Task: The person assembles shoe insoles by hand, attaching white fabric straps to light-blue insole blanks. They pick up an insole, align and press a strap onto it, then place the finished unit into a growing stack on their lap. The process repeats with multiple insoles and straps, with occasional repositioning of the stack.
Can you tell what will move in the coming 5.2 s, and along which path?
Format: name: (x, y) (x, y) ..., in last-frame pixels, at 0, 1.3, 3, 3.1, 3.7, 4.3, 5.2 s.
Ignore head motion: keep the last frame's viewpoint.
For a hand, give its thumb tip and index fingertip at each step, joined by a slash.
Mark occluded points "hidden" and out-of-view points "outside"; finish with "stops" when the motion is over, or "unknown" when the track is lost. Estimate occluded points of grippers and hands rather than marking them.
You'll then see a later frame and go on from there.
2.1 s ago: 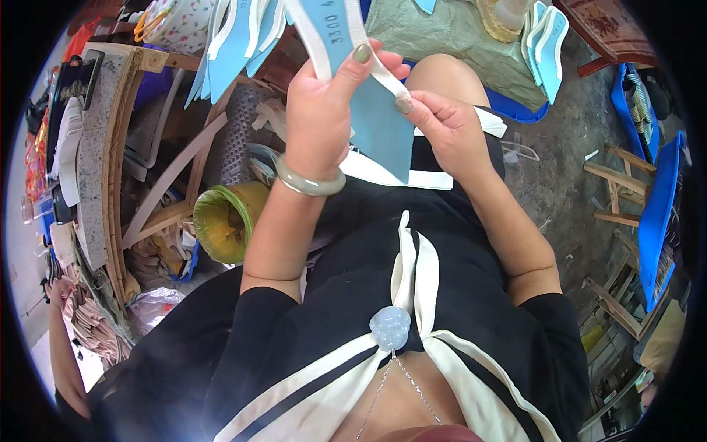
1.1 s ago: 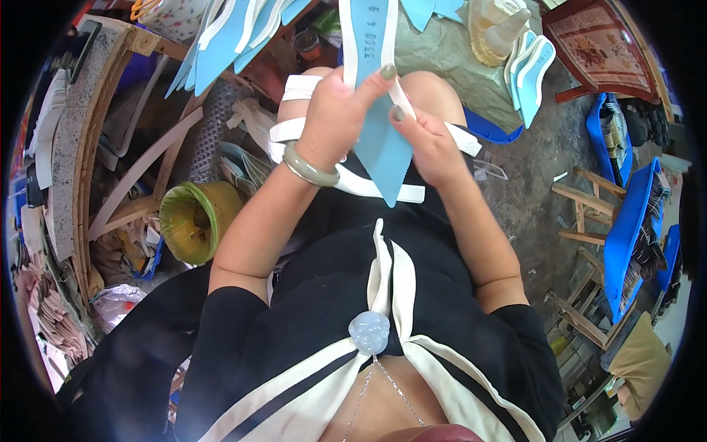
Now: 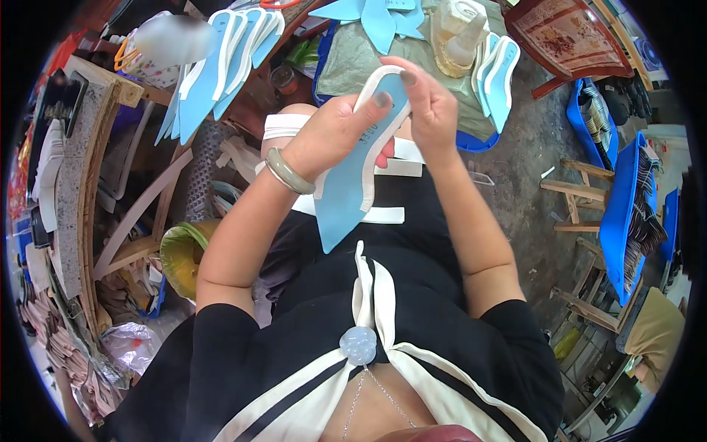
light-blue insole with white edging: (356, 160) (321, 124) (498, 79) stops
white fabric strip: (370, 214) (370, 214) (370, 214) (370, 214) (370, 214) (245, 207) (290, 158)
left hand: (387, 91)/(392, 131) (379, 105)/(370, 83) (260, 156)/(260, 138) (263, 156)/(262, 138) (267, 140)/(265, 122) (268, 200)/(258, 175) (273, 183)/(285, 172)
right hand: (407, 73)/(385, 67) (408, 76)/(405, 67) (423, 77)/(425, 61) (392, 92)/(389, 78) (291, 161)/(280, 149) (296, 214)/(286, 194) (302, 182)/(292, 166)

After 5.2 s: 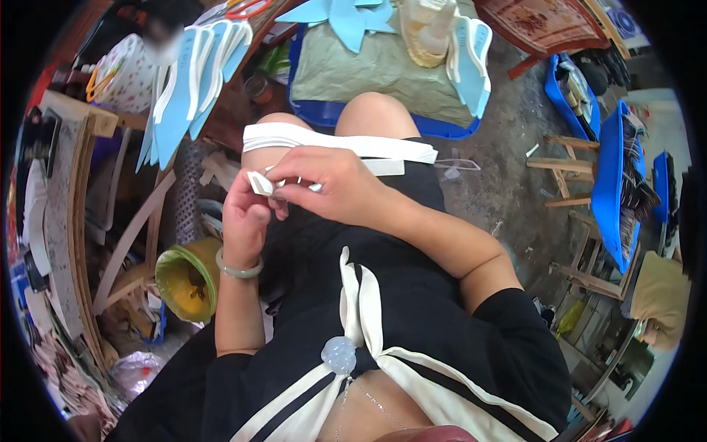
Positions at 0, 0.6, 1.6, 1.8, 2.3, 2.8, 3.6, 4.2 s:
light-blue insole: (347, 22) (347, 22) (347, 22) (347, 22) (345, 25) (336, 24) (379, 2) (314, 66)
white fabric strip: (265, 185) (277, 188) (572, 203) (466, 157) (363, 56) (351, 64) (384, 55) (383, 65)
left hand: (256, 200)/(267, 186) (271, 188)/(267, 191) (233, 166)/(218, 163) (319, 49)/(310, 28) (359, 7)/outside (346, 4)/(324, 3) (339, 37)/(362, 57) (294, 41)/(329, 36)
right hand: (285, 195)/(273, 180) (287, 193)/(276, 184) (613, 175)/(618, 158) (484, 85)/(473, 71) (375, 45)/(377, 42) (366, 53)/(368, 51) (403, 23)/(399, 16) (405, 40)/(394, 24)

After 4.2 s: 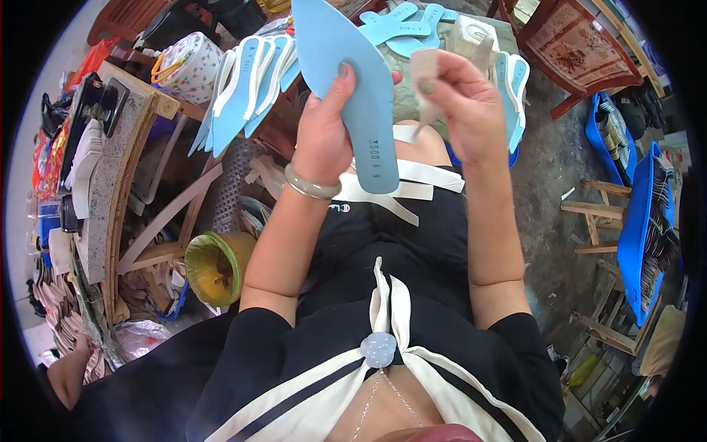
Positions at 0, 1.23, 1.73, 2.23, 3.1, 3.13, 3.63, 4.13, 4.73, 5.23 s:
light-blue insole: (356, 88) (362, 90) (355, 99) (320, 100) (285, 107) (286, 108) (297, 108) (267, 130) (247, 157) (308, 158)
white fabric strip: (425, 94) (407, 115) (397, 137) (374, 106) (353, 124) (353, 125) (334, 104) (337, 136) (306, 157) (370, 146)
left hand: (341, 66)/(371, 64) (356, 93)/(374, 81) (351, 95)/(369, 56) (295, 81)/(325, 44) (252, 95)/(294, 43) (252, 97)/(293, 42) (302, 111)/(355, 88) (234, 133)/(298, 113) (215, 183)/(295, 151) (360, 154)/(362, 127)
right hand: (434, 72)/(426, 57) (413, 84)/(404, 83) (381, 96)/(377, 89) (386, 109)/(376, 103) (367, 135)/(357, 131) (367, 135)/(357, 133) (350, 120)/(344, 112) (384, 158)/(378, 143) (363, 183)/(359, 158) (367, 154)/(372, 133)

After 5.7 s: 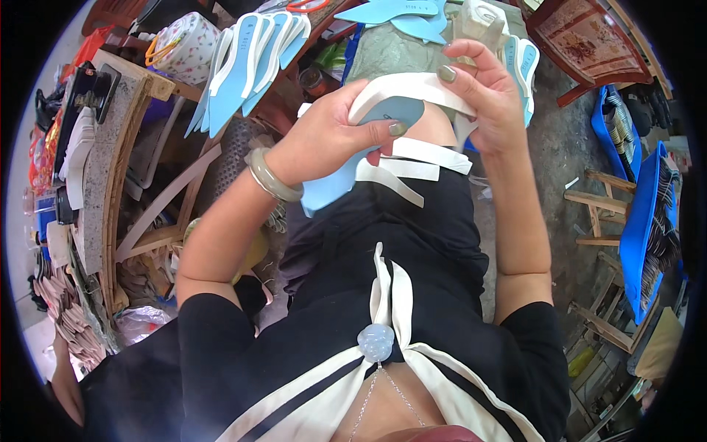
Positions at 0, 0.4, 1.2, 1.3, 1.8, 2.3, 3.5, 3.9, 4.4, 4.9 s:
light-blue insole: (353, 149) (379, 128) (356, 134) (360, 136) (353, 129) (349, 128) (353, 122) (367, 117) (365, 117) (374, 117)
white fabric strip: (414, 86) (375, 61) (331, 65) (337, 66) (329, 57) (350, 103) (370, 117) (386, 112) (377, 104) (387, 100)
left hand: (400, 128)/(398, 110) (385, 92)/(396, 79) (342, 88)/(361, 70) (375, 99)/(370, 80) (353, 88)/(355, 87) (352, 111)/(370, 103) (349, 92)/(363, 88) (373, 86)/(386, 89) (336, 77)/(377, 80) (379, 186)/(394, 161)
right hand: (454, 75)/(444, 49) (411, 58)/(402, 43) (366, 126)/(361, 106) (366, 129)/(364, 111) (377, 142)/(376, 129) (407, 120)/(395, 121) (385, 146)/(367, 154) (397, 116)/(378, 132) (390, 135)/(367, 152) (407, 130)/(387, 162)

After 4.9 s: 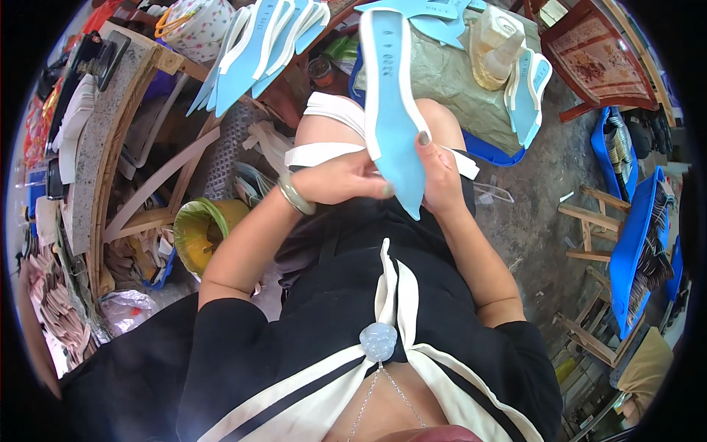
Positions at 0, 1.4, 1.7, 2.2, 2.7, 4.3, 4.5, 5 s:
light-blue insole: (393, 113) (377, 156) (395, 149) (397, 163) (389, 116) (538, 101) (539, 106) (552, 119)
white fabric strip: (409, 97) (392, 156) (407, 152) (404, 165) (409, 134) hidden hidden hidden
stack of white-edged blue insoles: (526, 96) (526, 96) (526, 96) (526, 96) (526, 96) (526, 96) (530, 99) (545, 106)
left hand: (393, 182)/(408, 160) (435, 123)/(421, 137) (418, 65)/(429, 116) (420, 97)/(431, 129) (397, 133)/(398, 109) (493, 125)/(482, 112) (511, 118)/(495, 107) (487, 138)/(485, 117)
right hand: (425, 130)/(401, 160) (449, 84)/(421, 91) (412, 100)/(423, 68) (438, 109)/(425, 80) (425, 145)/(440, 82) (536, 116)/(542, 119) (525, 122)/(536, 125) (536, 136)/(528, 127)

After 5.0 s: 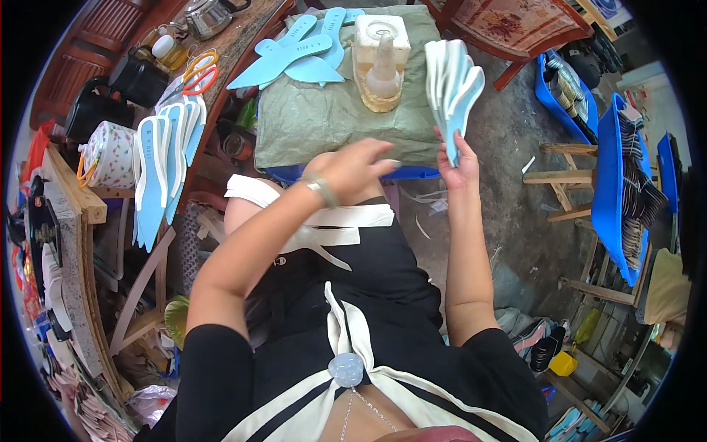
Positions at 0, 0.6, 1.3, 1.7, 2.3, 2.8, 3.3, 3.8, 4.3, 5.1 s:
light-blue insole: (462, 110) (496, 148) (261, 125) (263, 160) (305, 119) (264, 134) (264, 134) (264, 134) (264, 134) hidden
stack of white-edged blue insoles: (453, 97) (487, 97) (287, 82) (283, 129) (306, 113) (288, 119) stops
small bunch of white-edged blue insoles: (151, 180) (151, 180) (151, 180) (151, 180) (151, 180) (151, 180) (167, 144) (207, 246) (204, 256) (185, 267)
bundle of white fabric strips: (326, 215) (305, 237) (258, 262) (261, 260) (290, 235) (297, 234) stops
left hand: (391, 170)/(386, 144) (291, 265)/(298, 235) (259, 282)/(242, 256) (264, 280)/(247, 258) (283, 258)/(273, 237) (168, 203)/(148, 192) (176, 157)/(152, 149) (167, 236)/(212, 202) (182, 242)/(202, 218) (155, 260)/(172, 234)
right hand: (455, 133)/(445, 126) (481, 186)/(467, 158) (333, 127)/(326, 119) (331, 158)/(330, 147) (352, 134)/(347, 123) (326, 113)/(331, 92) (180, 161)/(189, 137) (177, 198)/(168, 170) (161, 206)/(149, 192) (185, 126)/(165, 142)

